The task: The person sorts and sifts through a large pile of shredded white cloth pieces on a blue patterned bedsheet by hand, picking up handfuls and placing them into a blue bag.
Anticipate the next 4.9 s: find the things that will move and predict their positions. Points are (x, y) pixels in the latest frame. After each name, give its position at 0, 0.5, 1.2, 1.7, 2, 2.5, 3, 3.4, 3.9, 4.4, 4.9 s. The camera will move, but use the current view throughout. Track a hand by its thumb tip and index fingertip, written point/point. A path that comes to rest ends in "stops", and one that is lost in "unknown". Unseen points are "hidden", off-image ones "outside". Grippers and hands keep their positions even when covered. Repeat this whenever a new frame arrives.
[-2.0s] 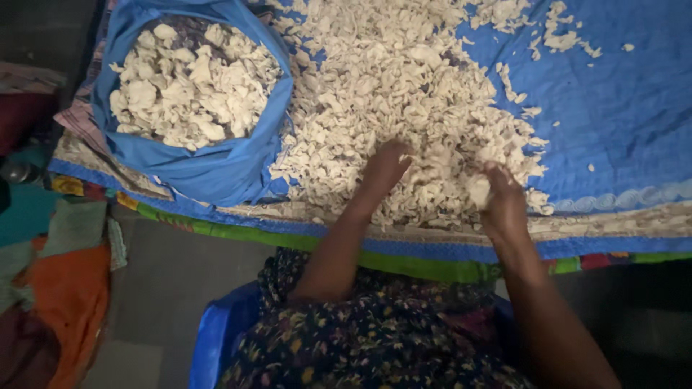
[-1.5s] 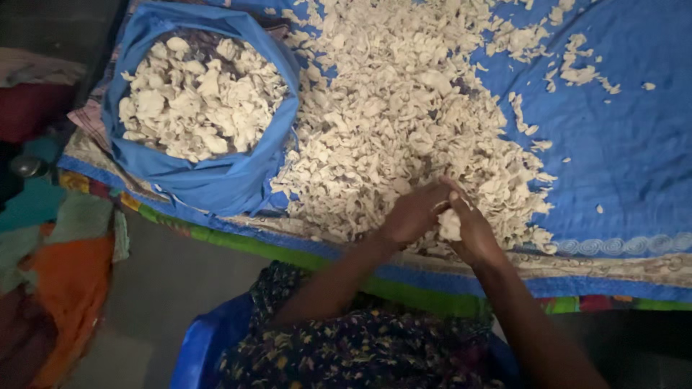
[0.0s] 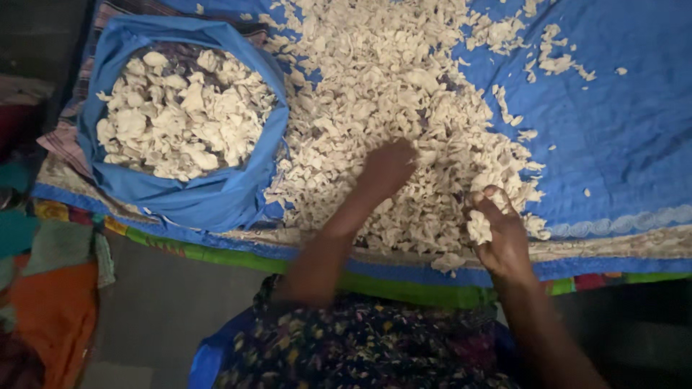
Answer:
handful of white cloth shreds: (482, 221) (466, 226) (503, 205) (483, 209) (482, 209) (471, 211) (470, 210) (477, 206) (455, 226) (455, 219) (458, 210)
left hand: (415, 165)/(419, 149) (439, 156)/(437, 135) (444, 155)/(442, 138) (431, 135)/(431, 112) (435, 160)/(442, 140) (440, 178)/(439, 166) (440, 186)/(442, 170) (392, 148)/(377, 157) (423, 157)/(420, 174) (433, 173)/(437, 165) (455, 187)/(433, 152)
right hand: (482, 198)/(486, 195) (473, 194)/(468, 181) (517, 173)/(509, 167) (498, 173)/(483, 173) (490, 172)/(478, 160) (481, 171)/(464, 171) (479, 173)/(461, 172) (500, 170)/(479, 177) (446, 189)/(437, 191) (469, 181)/(456, 179) (460, 193)/(462, 176)

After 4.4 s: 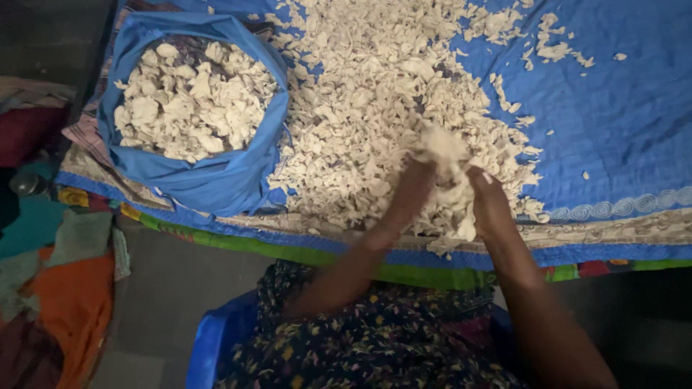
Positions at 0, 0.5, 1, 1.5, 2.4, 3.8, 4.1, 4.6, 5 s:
handful of white cloth shreds: (461, 205) (463, 195) (471, 198) (482, 181) (482, 181) (478, 165) (463, 180) (461, 183) (483, 173)
left hand: (438, 159)/(441, 152) (460, 171)/(437, 138) (389, 172)/(387, 163) (432, 189)/(429, 178) (440, 224)/(447, 206) (411, 179)/(406, 166) (406, 169)/(406, 159) (440, 190)/(437, 184) (448, 259)/(452, 229)
right hand: (474, 167)/(461, 166) (464, 178)/(467, 162) (482, 164)/(466, 177) (496, 159)/(487, 155) (484, 177)/(479, 158) (478, 155)/(479, 155) (459, 167)/(458, 156) (462, 169)/(457, 160) (486, 155)/(485, 147)

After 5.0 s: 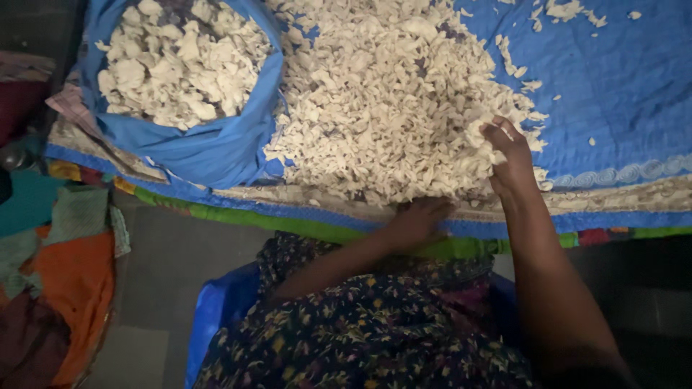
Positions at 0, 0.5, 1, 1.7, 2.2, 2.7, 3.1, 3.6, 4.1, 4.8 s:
handful of white cloth shreds: (483, 146) (484, 142) (482, 142) (469, 154) (472, 154) (402, 121) (208, 92) hidden hidden hidden
left hand: (448, 236)/(452, 206) (374, 115)/(375, 113) (368, 100)/(369, 89) (440, 116)/(444, 106) (491, 183)/(485, 133) (405, 141)/(393, 119) (202, 94)/(163, 34) (229, 89)/(198, 61) (208, 95)/(169, 65) (207, 109)/(165, 83)
right hand: (487, 127)/(486, 118) (488, 127)/(488, 117) (485, 126)/(486, 116) (473, 138)/(468, 127) (498, 133)/(485, 108) (471, 152)/(456, 133) (478, 150)/(467, 138) (456, 172)/(447, 169) (397, 95)/(392, 92) (349, 98)/(359, 78)

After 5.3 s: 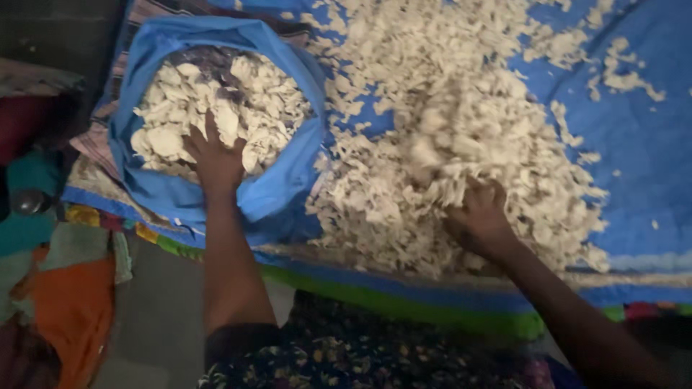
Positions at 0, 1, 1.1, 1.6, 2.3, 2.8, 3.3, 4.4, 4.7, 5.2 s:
handful of white cloth shreds: hidden hidden hidden (521, 227) (518, 218) (535, 221) (459, 240) (549, 218) (520, 223) (561, 220)
left hand: (246, 142)/(209, 111) (399, 222)/(409, 192) (394, 220)/(402, 188) (433, 207)/(442, 201) (472, 217)/(473, 199) (421, 207)/(421, 195) (391, 185)/(399, 181) (447, 182)/(439, 179) (467, 199)/(473, 187) (449, 255)/(446, 239)
right hand: (448, 223)/(444, 207) (457, 251)/(459, 228) (465, 238)/(462, 220) (528, 218)/(511, 235) (512, 217)/(501, 215) (516, 222)/(519, 208) (454, 249)/(452, 234) (543, 213)/(539, 199) (521, 212)/(503, 214) (557, 209)/(551, 203)

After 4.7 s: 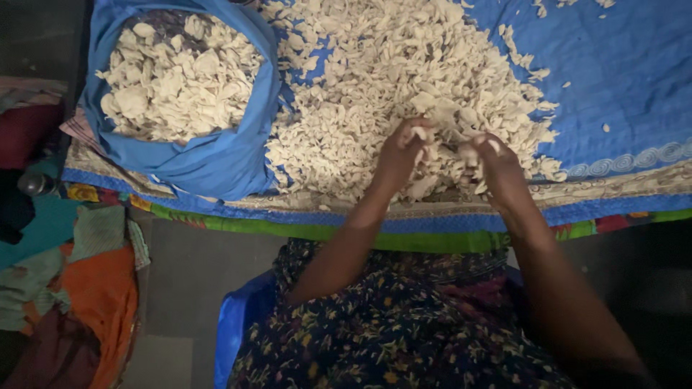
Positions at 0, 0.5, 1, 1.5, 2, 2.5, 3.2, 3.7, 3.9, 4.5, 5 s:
handful of white cloth shreds: (479, 149) (523, 141) (452, 163) (457, 164) (449, 154) (489, 153) (481, 148) (479, 146) (476, 147) (467, 155) (465, 147)
left hand: (425, 135)/(432, 122) (423, 197)/(419, 182) (387, 147)/(396, 130) (395, 134)/(423, 151) (450, 140)/(447, 116) (426, 173)/(434, 159) (414, 137)/(418, 124) (372, 122)/(368, 119) (410, 144)/(417, 135) (409, 132)/(409, 127) (481, 158)/(457, 123)
right hand: (477, 137)/(463, 144) (517, 130)/(512, 125) (443, 164)/(444, 159) (460, 148)/(444, 147) (457, 146)/(439, 142) (497, 126)/(489, 123) (483, 129)/(477, 130) (480, 133)/(475, 132) (477, 131)/(472, 131) (460, 141)/(457, 139) (513, 130)/(459, 119)

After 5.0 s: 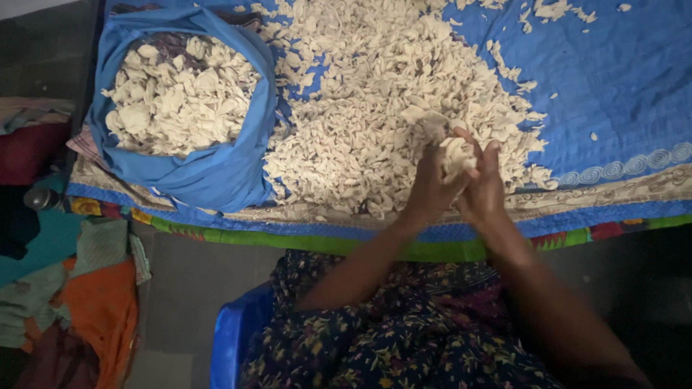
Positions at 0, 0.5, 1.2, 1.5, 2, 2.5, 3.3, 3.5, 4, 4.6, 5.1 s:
handful of white cloth shreds: (457, 158) (407, 170) (350, 172) (380, 166) (356, 169) (318, 167) (331, 171) (362, 174) (377, 177) (335, 157) (322, 152)
left hand: (473, 169)/(450, 135) (408, 169)/(401, 154) (353, 156)/(346, 152) (387, 165)/(377, 152) (365, 156)/(366, 143) (317, 152)/(315, 145) (334, 160)/(333, 147) (370, 177)/(364, 161) (381, 187)/(368, 172) (341, 165)/(335, 154) (329, 161)/(310, 153)
right hand: (503, 142)/(452, 131) (415, 188)/(416, 158) (423, 136)/(431, 144) (409, 153)/(404, 149) (407, 162)/(400, 152) (375, 170)/(373, 160) (365, 167)/(369, 140) (377, 157)/(387, 145) (429, 116)/(432, 112) (438, 181)/(435, 169) (396, 156)/(396, 152)

